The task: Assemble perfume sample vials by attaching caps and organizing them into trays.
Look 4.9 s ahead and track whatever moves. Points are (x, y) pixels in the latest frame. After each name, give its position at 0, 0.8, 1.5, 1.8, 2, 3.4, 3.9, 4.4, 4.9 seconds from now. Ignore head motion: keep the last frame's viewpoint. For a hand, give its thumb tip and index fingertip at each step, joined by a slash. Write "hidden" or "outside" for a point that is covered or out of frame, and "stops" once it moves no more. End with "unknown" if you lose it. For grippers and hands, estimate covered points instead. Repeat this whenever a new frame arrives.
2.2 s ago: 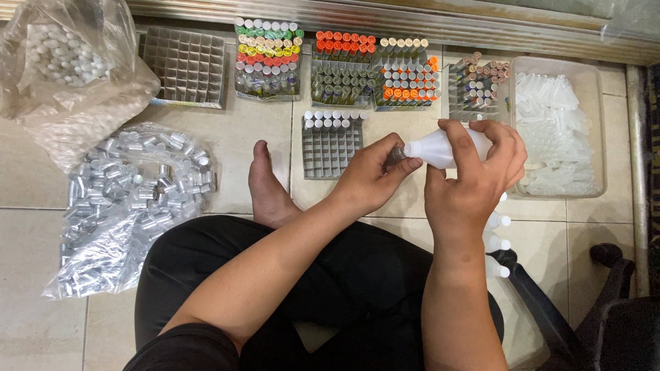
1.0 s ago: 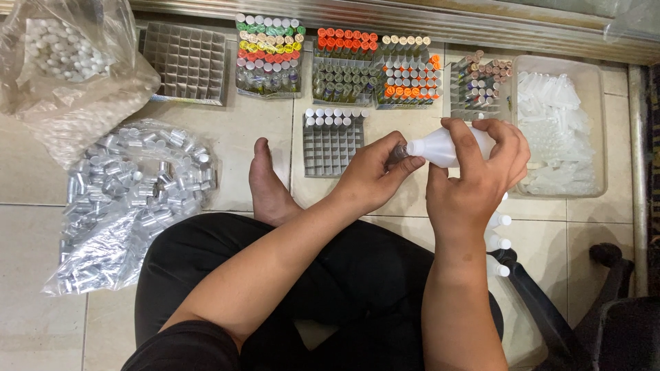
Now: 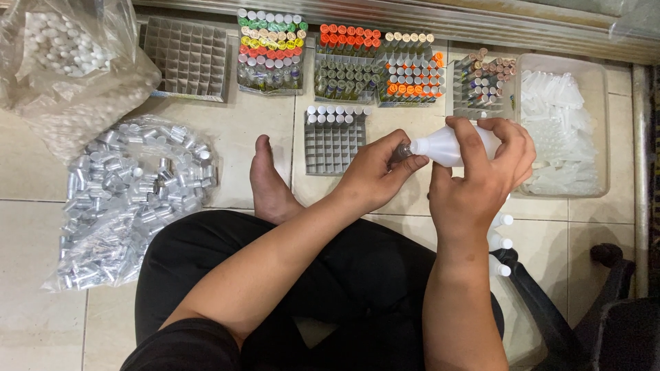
translucent white plastic bottle: (453, 145) (441, 137) (432, 148) (428, 151) (424, 153) (436, 148) stops
small clear glass vial: (401, 151) (394, 146) (382, 142) (382, 149) (379, 154) (57, 163) (22, 143) (13, 149) (20, 156)
left hand: (424, 155)/(408, 163) (418, 148)/(402, 155) (391, 148)/(392, 147) (390, 155)/(393, 153) (388, 159)/(390, 157) (69, 162)/(70, 156) (33, 139)/(32, 137) (25, 147)/(22, 145) (31, 151)/(34, 148)
right hand: (454, 142)/(449, 120) (417, 147)/(445, 117) (419, 155)/(439, 138) (417, 159)/(438, 140) (423, 169)/(445, 148) (92, 87)/(106, 84) (87, 62)/(85, 55) (95, 62)/(98, 53) (30, 51)/(44, 47)

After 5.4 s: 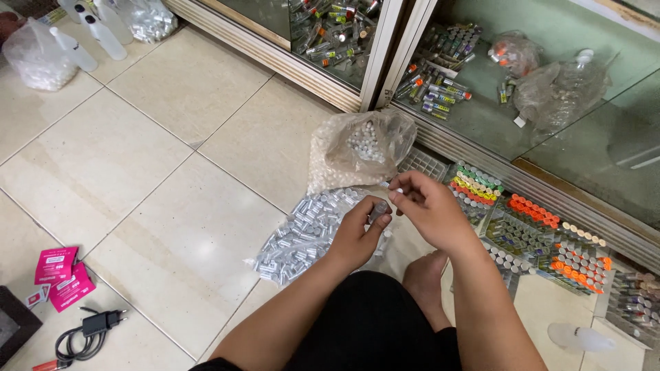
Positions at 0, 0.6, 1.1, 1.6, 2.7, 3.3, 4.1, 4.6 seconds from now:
small clear glass vial: (378, 211) (447, 265) (502, 315) (544, 340) hidden hidden hidden hidden
white roller-ball plug: (398, 191) (472, 265) (522, 315) hidden hidden hidden hidden hidden
left hand: (389, 214)/(390, 212) (460, 273)/(459, 267) (517, 328)/(506, 324) (551, 352)/(545, 349) (527, 330)/(527, 335) (515, 335)/(518, 340) (514, 334)/(515, 339) (511, 341)/(513, 350)
right hand: (394, 195)/(390, 186) (469, 272)/(468, 256) (519, 320)/(514, 314) (554, 341)/(561, 352) (545, 332)/(544, 338) (522, 334)/(523, 342) (519, 339)/(519, 342) (517, 341)/(520, 336)

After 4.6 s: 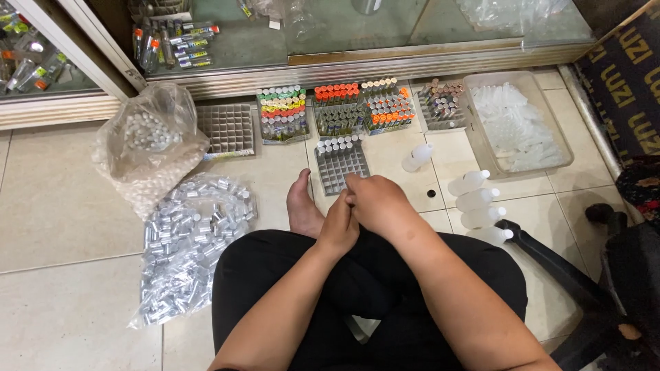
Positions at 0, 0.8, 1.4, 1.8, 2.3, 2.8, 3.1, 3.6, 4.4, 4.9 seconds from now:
small clear glass vial: hidden (354, 194) (380, 186) (401, 185) (388, 187) (380, 189) (381, 189) (383, 189) (387, 187) (348, 172)
white roller-ball plug: hidden (356, 187) (384, 178) (388, 181) (393, 184) (384, 185) (385, 185) (386, 183) (390, 180) (349, 165)
left hand: (357, 203)/(359, 208) (357, 195)/(360, 195) (383, 190)/(392, 170) (407, 186)/(416, 174) (396, 193)/(402, 179) (386, 194)/(392, 181) (387, 195)/(393, 185) (382, 193)/(393, 181) (381, 193)/(386, 185) (349, 176)/(350, 166)
right hand: (349, 202)/(353, 196) (360, 197)/(357, 184) (416, 179)/(409, 173) (417, 176)/(419, 169) (395, 172)/(395, 181) (389, 165)/(385, 179) (396, 162)/(385, 179) (411, 164)/(395, 167) (386, 193)/(393, 182) (379, 174)/(374, 174)

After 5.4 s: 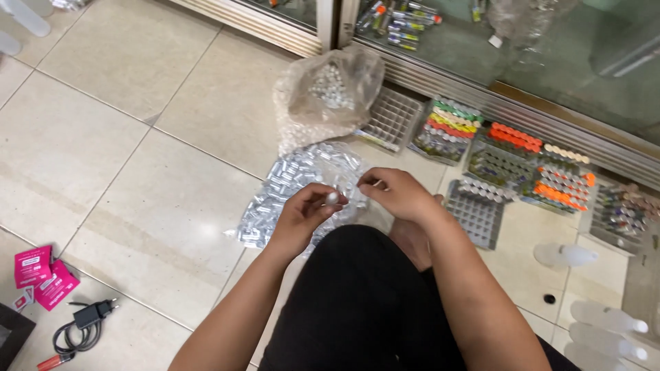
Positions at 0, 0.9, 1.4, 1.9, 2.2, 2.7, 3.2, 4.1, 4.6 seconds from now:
small clear glass vial: (329, 201) (296, 185) (352, 187) (480, 213) (582, 244) (633, 252) (614, 246) (607, 259) (610, 260)
white roller-ball plug: (333, 197) (301, 182) (357, 179) (490, 206) (594, 235) (645, 244) (625, 243) hidden hidden
silver metal cap: hidden (336, 178) (395, 192) (536, 246) (658, 284) outside outside outside (647, 259)
left hand: (335, 208)/(337, 194) (303, 190)/(302, 177) (352, 195)/(358, 184) (478, 219)/(491, 213) (574, 252)/(591, 248) (635, 256)/(641, 256) (610, 250)/(624, 252) (607, 260)/(619, 259) (610, 262)/(626, 253)
right hand: (361, 187)/(359, 182) (331, 183)/(340, 179) (396, 192)/(390, 187) (555, 253)/(530, 235) outside outside outside outside (642, 264)/outside

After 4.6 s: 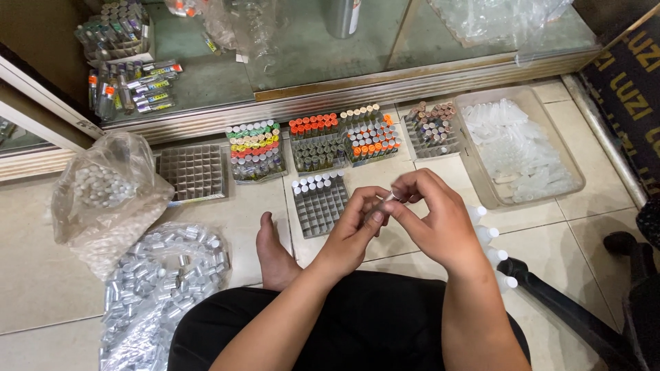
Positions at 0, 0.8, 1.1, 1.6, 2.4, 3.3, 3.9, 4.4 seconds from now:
silver metal cap: (389, 198) (387, 202) (390, 204) (387, 202) (385, 200) (374, 192) (381, 196) (382, 197)
left hand: (378, 212)/(387, 195) (379, 213)/(383, 198) (380, 217)/(379, 200) (376, 212)/(379, 202) (376, 214)/(377, 198) (365, 206)/(364, 198) (371, 210)/(367, 205) (369, 208)/(364, 206)
right hand: (388, 204)/(396, 190) (394, 199)/(388, 196) (395, 201)/(388, 196) (397, 198)/(385, 195) (394, 200)/(382, 185) (382, 195)/(364, 174) (374, 206)/(371, 175) (372, 205)/(378, 191)

